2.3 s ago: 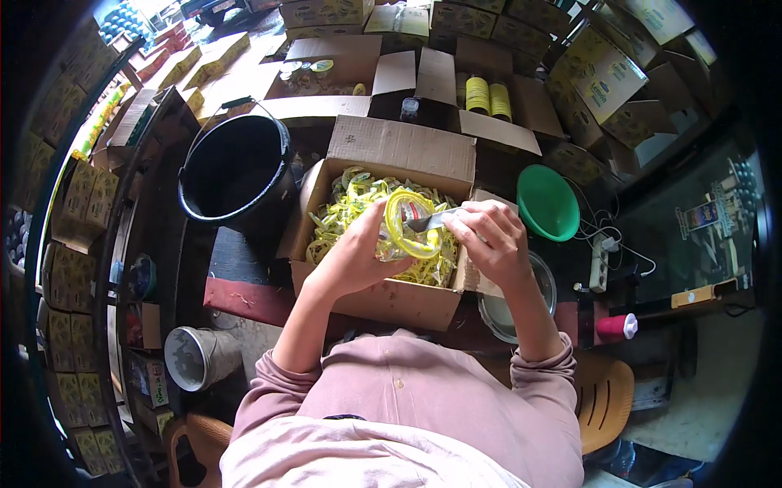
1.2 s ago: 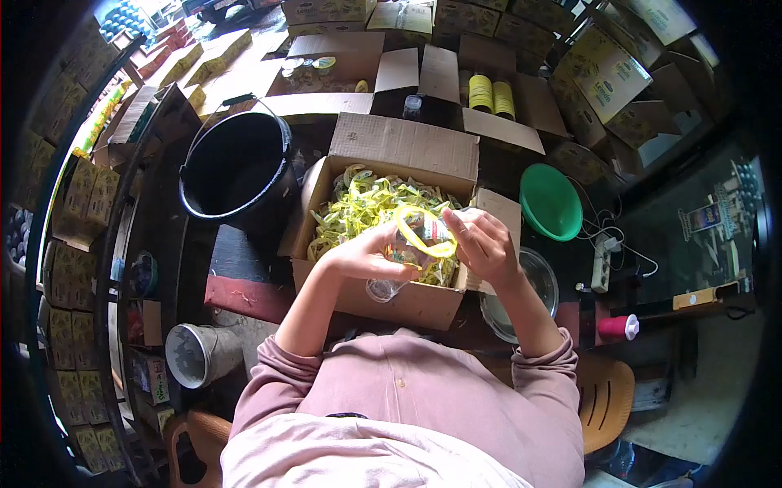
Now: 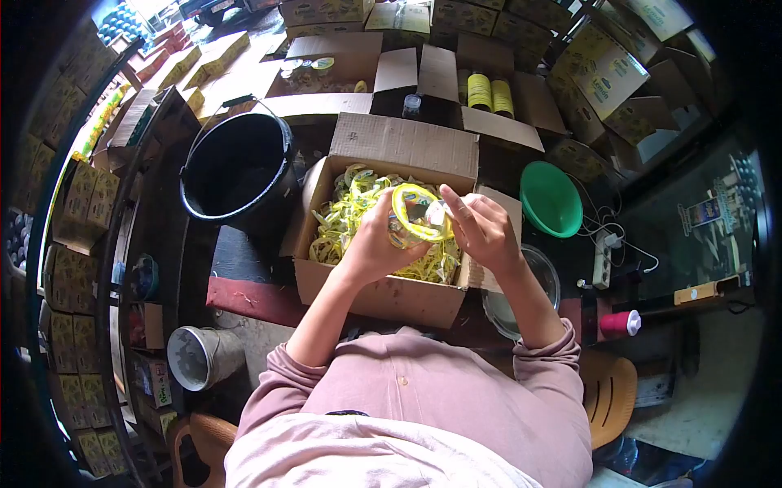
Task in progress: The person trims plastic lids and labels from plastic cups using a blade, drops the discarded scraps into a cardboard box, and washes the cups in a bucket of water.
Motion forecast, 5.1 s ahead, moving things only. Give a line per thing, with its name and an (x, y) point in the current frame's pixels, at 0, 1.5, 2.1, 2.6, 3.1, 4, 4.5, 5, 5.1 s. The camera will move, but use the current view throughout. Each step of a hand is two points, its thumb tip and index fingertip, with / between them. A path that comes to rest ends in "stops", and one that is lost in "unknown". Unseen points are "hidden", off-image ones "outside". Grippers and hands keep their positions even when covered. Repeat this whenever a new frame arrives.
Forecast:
clear plastic cup with yellow rim: (413, 220) (420, 220) (413, 245) (413, 257) (428, 235) (404, 264) (405, 272) (394, 268) (393, 262)
small metal blade: (437, 213) (437, 216) (455, 211) (460, 204) (467, 203) (457, 209) (449, 207) (466, 177) (449, 191)
yellow plastic lid scrap: hidden hidden (439, 241) (446, 240) (449, 231) (433, 239) (432, 245) (474, 200) (453, 198)
left hand: (428, 242)/(407, 192) (429, 249)/(405, 194) (431, 269)/(436, 228) (423, 274)/(442, 243) (439, 266)/(431, 212) (416, 279)/(438, 256) (400, 281)/(433, 285) (375, 304)/(424, 282) (377, 306)/(418, 273)
right hand: (454, 215)/(444, 183) (457, 211)/(448, 180) (455, 230)/(450, 201) (451, 231)/(447, 202) (459, 225)/(450, 196) (449, 239)/(441, 217) (441, 239)/(434, 219) (487, 188)/(484, 172) (479, 197)/(462, 172)

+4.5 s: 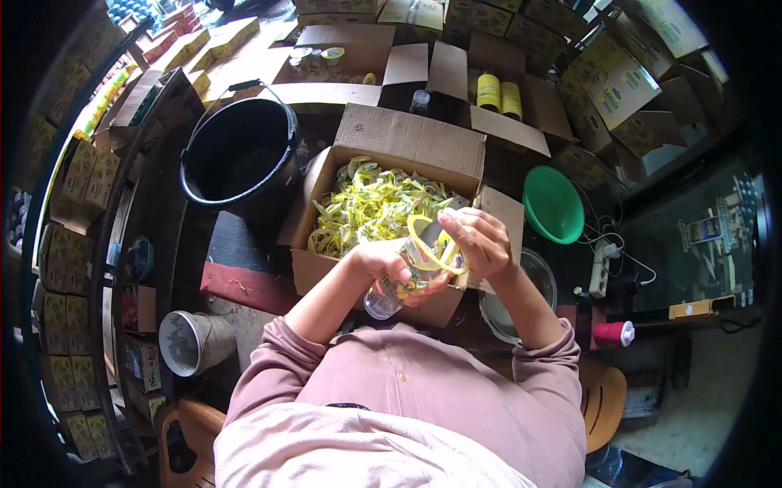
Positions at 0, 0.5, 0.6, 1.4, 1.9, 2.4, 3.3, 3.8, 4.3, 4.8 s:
clear plastic cup with yellow rim: (408, 270) (397, 265) (397, 259) (324, 188) (294, 183) (288, 173) (288, 185) (295, 192) (306, 198) (299, 184)
small metal blade: (457, 206) (476, 177) (456, 190) (401, 212) (320, 196) (321, 173) (327, 164) (334, 167) (350, 168) (342, 178)
yellow plastic lid scrap: (437, 244) (482, 201) (459, 197) hidden hidden hidden hidden hidden hidden hidden
left hand: (403, 279)/(435, 284) (376, 301)/(427, 281) (378, 303)/(420, 272) (324, 214)/(321, 157) (311, 216)/(295, 165) (311, 205)/(276, 148) (312, 215)/(266, 154) (315, 225)/(278, 156) (314, 235)/(297, 161) (315, 222)/(303, 151)
right hand: (446, 239)/(442, 218) (496, 190)/(494, 174) (486, 198)/(470, 172) (393, 228)/(401, 219) (316, 210)/(320, 202) (317, 188)/(320, 178) (323, 186)/(321, 169) (333, 189)/(329, 175) (341, 192)/(346, 181) (340, 199)/(339, 189)

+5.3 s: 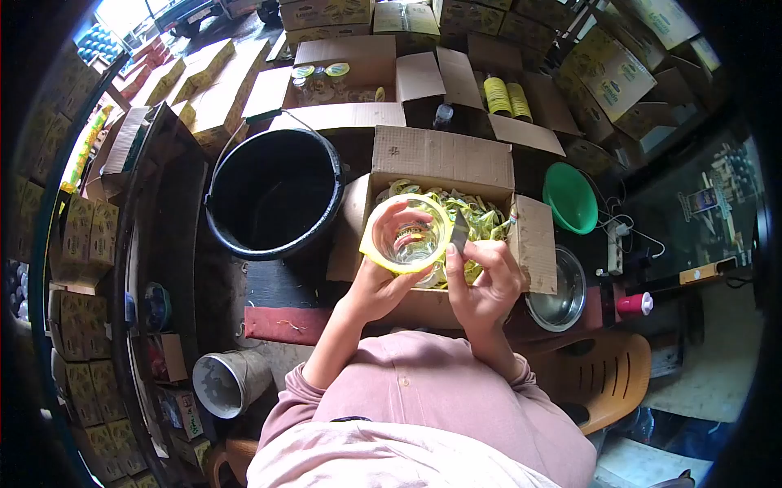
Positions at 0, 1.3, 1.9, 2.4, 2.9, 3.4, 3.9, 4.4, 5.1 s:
clear plastic cup with yellow rim: (408, 237) (409, 241) (412, 244) (414, 247) (413, 248) (404, 242) (415, 242) (418, 245) (419, 251)
left hand: (434, 267)/(405, 199) (425, 272)/(411, 206) (423, 276)/(409, 211) (426, 282)/(416, 214) (423, 283)/(413, 213) (430, 275)/(408, 207) (442, 272)/(415, 212) (440, 276)/(421, 216) (436, 281)/(424, 225)

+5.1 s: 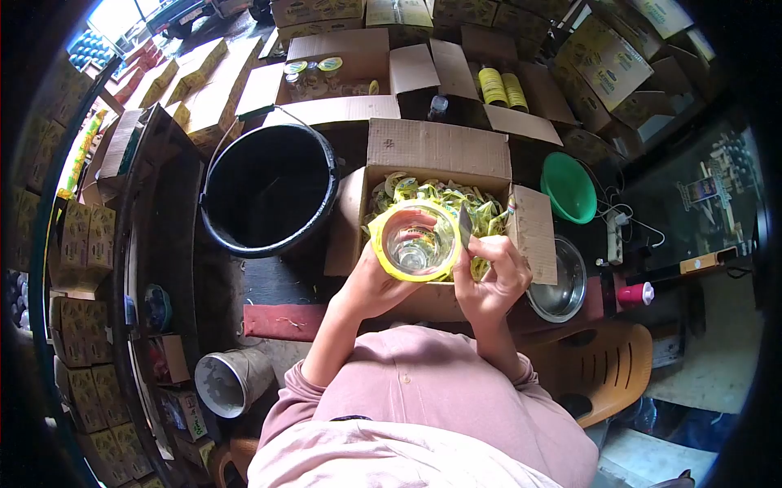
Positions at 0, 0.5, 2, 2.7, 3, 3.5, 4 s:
left hand: (434, 273)/(419, 217) (429, 282)/(428, 230) (427, 292)/(422, 221) (430, 265)/(412, 200) (437, 271)/(412, 199) (432, 278)/(419, 210) (429, 276)/(412, 206)

